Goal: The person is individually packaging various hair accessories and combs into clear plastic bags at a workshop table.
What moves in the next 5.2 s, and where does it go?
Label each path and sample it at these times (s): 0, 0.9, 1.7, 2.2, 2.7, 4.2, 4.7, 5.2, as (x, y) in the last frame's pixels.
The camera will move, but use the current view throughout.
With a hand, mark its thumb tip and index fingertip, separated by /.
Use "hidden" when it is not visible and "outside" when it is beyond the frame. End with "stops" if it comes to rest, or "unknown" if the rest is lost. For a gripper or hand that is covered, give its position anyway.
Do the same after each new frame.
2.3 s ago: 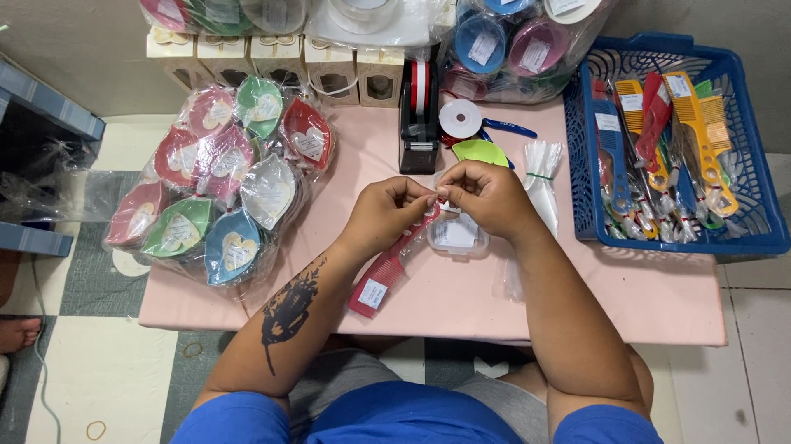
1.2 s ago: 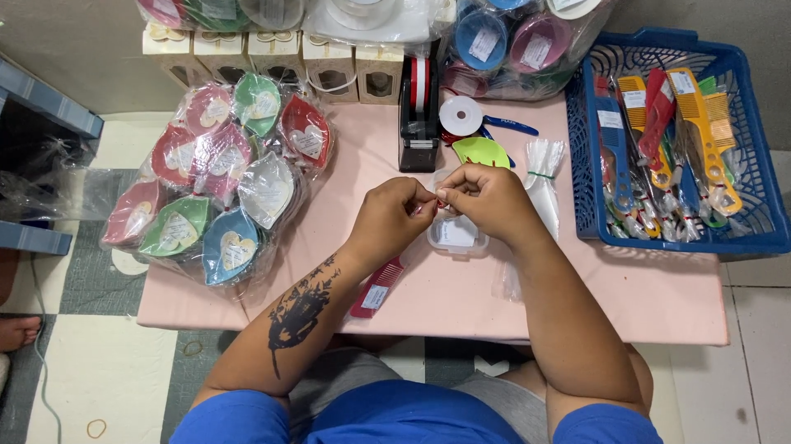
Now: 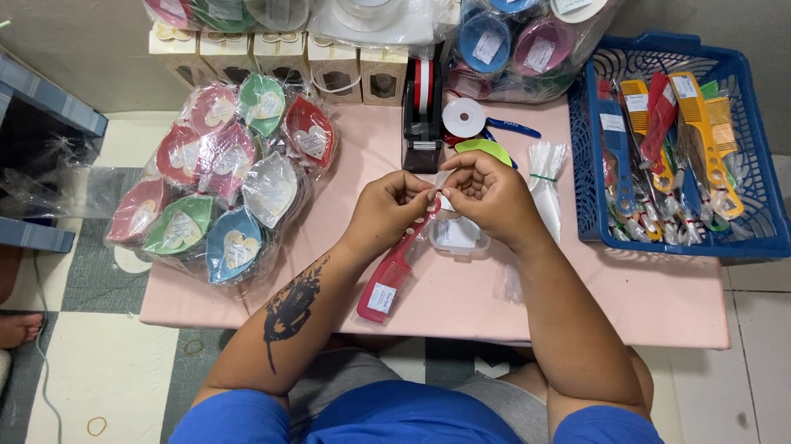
left hand: (432, 196)/(433, 192) (436, 201)/(438, 195) (444, 216)/(443, 213) (439, 218)/(438, 214) (435, 207)/(435, 202) (437, 193)/(438, 186) (433, 188)/(429, 176) (433, 192)/(430, 183)
right hand: (445, 195)/(443, 162) (449, 198)/(445, 165) (446, 213)/(445, 204) (448, 209)/(444, 204) (447, 204)/(442, 195) (446, 188)/(449, 181) (448, 187)/(447, 180) (444, 187)/(443, 184)

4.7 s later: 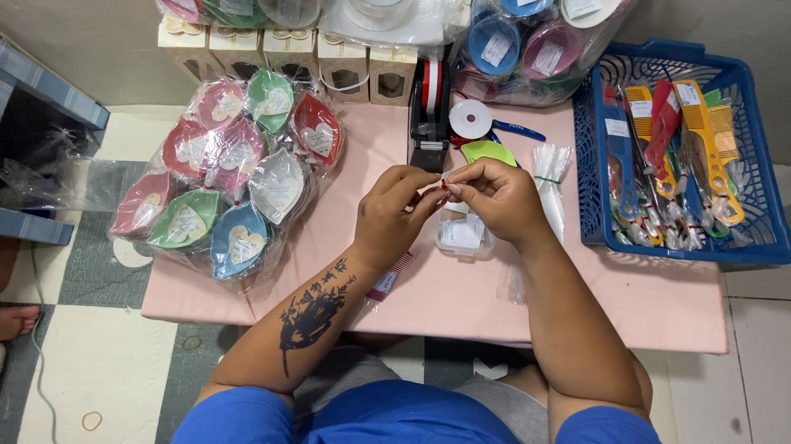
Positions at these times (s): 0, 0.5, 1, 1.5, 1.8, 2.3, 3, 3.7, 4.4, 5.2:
red comb in clear bag: (389, 276) (389, 277) (394, 272) (393, 272) (394, 275) (401, 259) (462, 165) (486, 166) (682, 129) (691, 128)
left hand: (441, 188)/(437, 177) (440, 193)/(438, 183) (442, 205)/(441, 196) (444, 215)/(440, 209) (443, 215)/(439, 210) (446, 214)/(441, 201) (431, 183)/(429, 175) (399, 151)/(412, 166) (405, 158)/(413, 173) (440, 199)/(447, 202)
right hand: (455, 188)/(454, 181) (451, 188)/(451, 185) (442, 198)/(441, 195) (444, 204)/(443, 198) (441, 200)/(440, 197) (455, 186)/(453, 181) (547, 123)/(548, 126) (557, 130)/(553, 112) (704, 172)/outside (550, 285)/(542, 272)

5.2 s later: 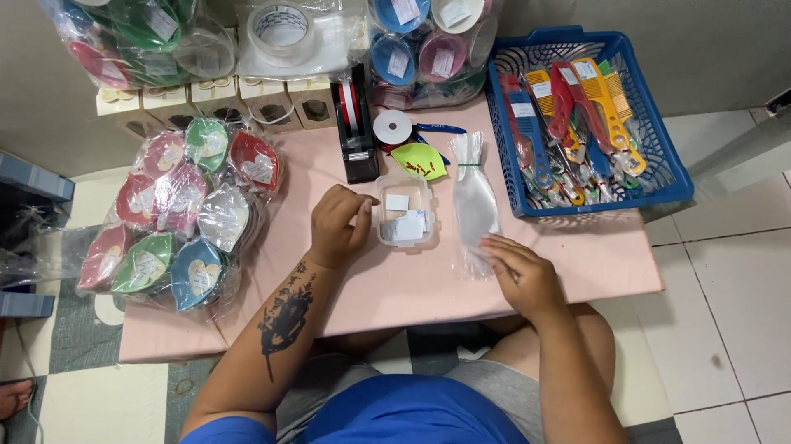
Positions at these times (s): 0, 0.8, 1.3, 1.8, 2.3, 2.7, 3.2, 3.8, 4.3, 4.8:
clear plastic bag: hidden hidden hidden hidden hidden (485, 219) (482, 206) (365, 135) (376, 193) (378, 195)
left hand: (369, 200)/(379, 202) (455, 243)/(463, 229) (456, 223)/(467, 215) (476, 212)/(479, 193) (477, 216)/(479, 191) (479, 213)/(480, 185) (484, 192)/(478, 187) (366, 151)/(362, 142) (365, 178)/(366, 176) (374, 186)/(375, 182)
right hand: (490, 259)/(480, 249) (492, 243)/(502, 240) (521, 238)/(518, 233) (503, 250)/(504, 252) (491, 250)/(491, 254) (497, 246)/(498, 253) (481, 260)/(486, 262) (479, 280)/(475, 281) (587, 168)/(584, 154) (568, 134)/(600, 108)

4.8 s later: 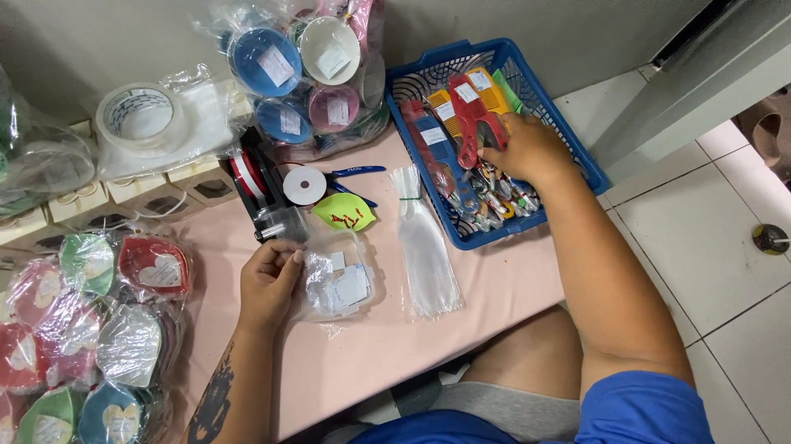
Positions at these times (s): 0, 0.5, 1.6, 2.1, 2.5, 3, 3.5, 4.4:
blue comb with cut-out handle: hidden hidden (505, 130) (501, 126) (515, 116) (477, 166) (357, 162) (355, 192)
clear plastic bag: (307, 261) (309, 262) (313, 263) (312, 262) (312, 265) (310, 263) (300, 272) (305, 293)
bunch of packaged combs: (473, 138) (457, 154) (456, 162) stops
left hand: (299, 253)/(300, 248) (299, 255)/(302, 251) (300, 255)/(301, 251) (300, 255)/(301, 251) (303, 255)/(303, 254) (303, 253)/(304, 250) (289, 250)/(290, 231) (302, 250)/(304, 246)
right hand: (480, 154)/(503, 120) (483, 170)/(469, 152) (535, 149)/(528, 140) (536, 145)/(532, 137) (531, 106)/(548, 85) (489, 184)/(489, 168) (379, 182)/(361, 181) (360, 179)/(343, 179)

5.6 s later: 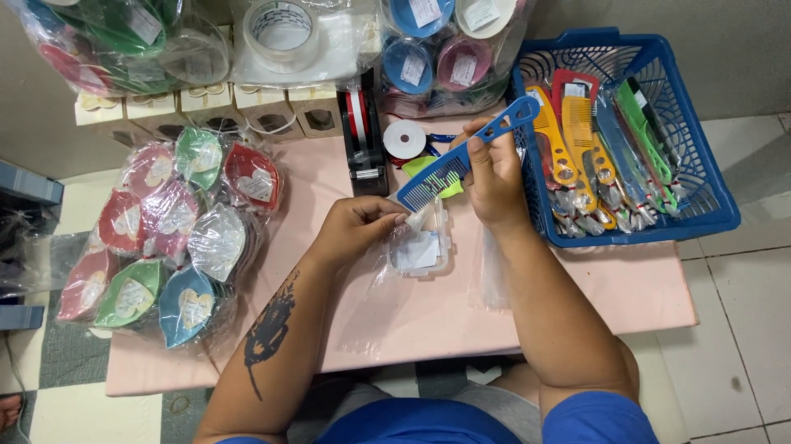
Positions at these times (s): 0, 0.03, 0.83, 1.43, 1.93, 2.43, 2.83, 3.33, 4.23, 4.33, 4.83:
blue comb with cut-out handle: (467, 153) (467, 153) (449, 164) (451, 169) (455, 166) (458, 168) (452, 173) (420, 200) (380, 259) (377, 266) (387, 212)
clear plastic bag: (381, 274) (381, 274) (377, 285) (378, 290) (380, 291) (376, 291) (375, 294) (381, 286) (377, 267) (375, 270) (389, 210)
left hand: (406, 217)/(408, 210) (406, 216)/(408, 210) (407, 223)/(408, 235) (415, 234)/(413, 250) (415, 243)/(416, 245) (415, 246)/(416, 252) (410, 245)/(420, 242) (413, 225)/(415, 227) (388, 192)/(391, 186) (390, 194)/(393, 188) (320, 171)/(377, 172)
right hand: (478, 136)/(470, 131) (479, 135)/(471, 131) (457, 144)/(509, 99) (465, 150)/(505, 102) (473, 145)/(517, 99) (474, 145)/(518, 97) (454, 149)/(489, 98) (441, 161)/(449, 121) (398, 216)/(401, 186) (397, 222)/(399, 197) (447, 154)/(449, 149)

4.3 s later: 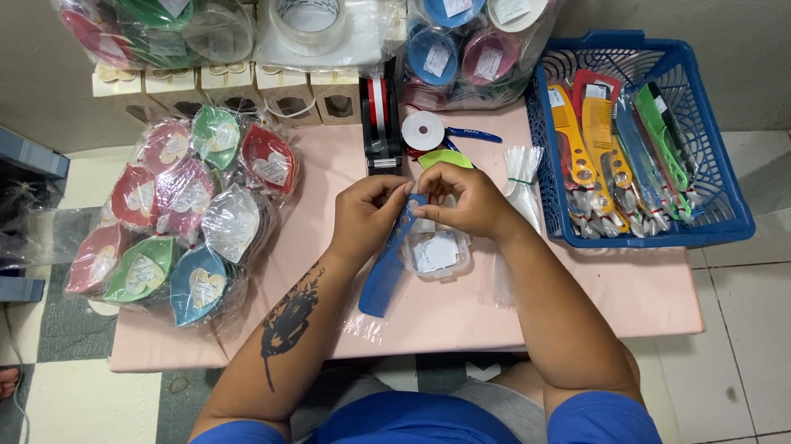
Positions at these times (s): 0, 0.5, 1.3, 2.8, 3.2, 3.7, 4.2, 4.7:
blue comb with cut-out handle: (391, 255) (403, 203) (400, 154) (365, 155) stops
clear plastic bag: (389, 259) (406, 200) (404, 150) (374, 149) stops
small white paper label: (423, 226) (423, 226) (423, 226) (417, 217) (444, 185) (491, 130) (478, 138) (462, 139)
left hand: (409, 184)/(412, 178) (341, 157)/(397, 161) (374, 168)/(379, 143) (345, 153)/(358, 154) (335, 151)/(354, 158) (321, 151)/(344, 160) (325, 150)/(347, 160) (329, 154)/(349, 160)
right hand: (414, 213)/(418, 187) (468, 147)/(470, 142) (487, 132)/(485, 127) (424, 223)/(425, 224) (446, 176)/(438, 167) (506, 134)/(514, 127) (494, 141)/(502, 137) (477, 140)/(483, 130)

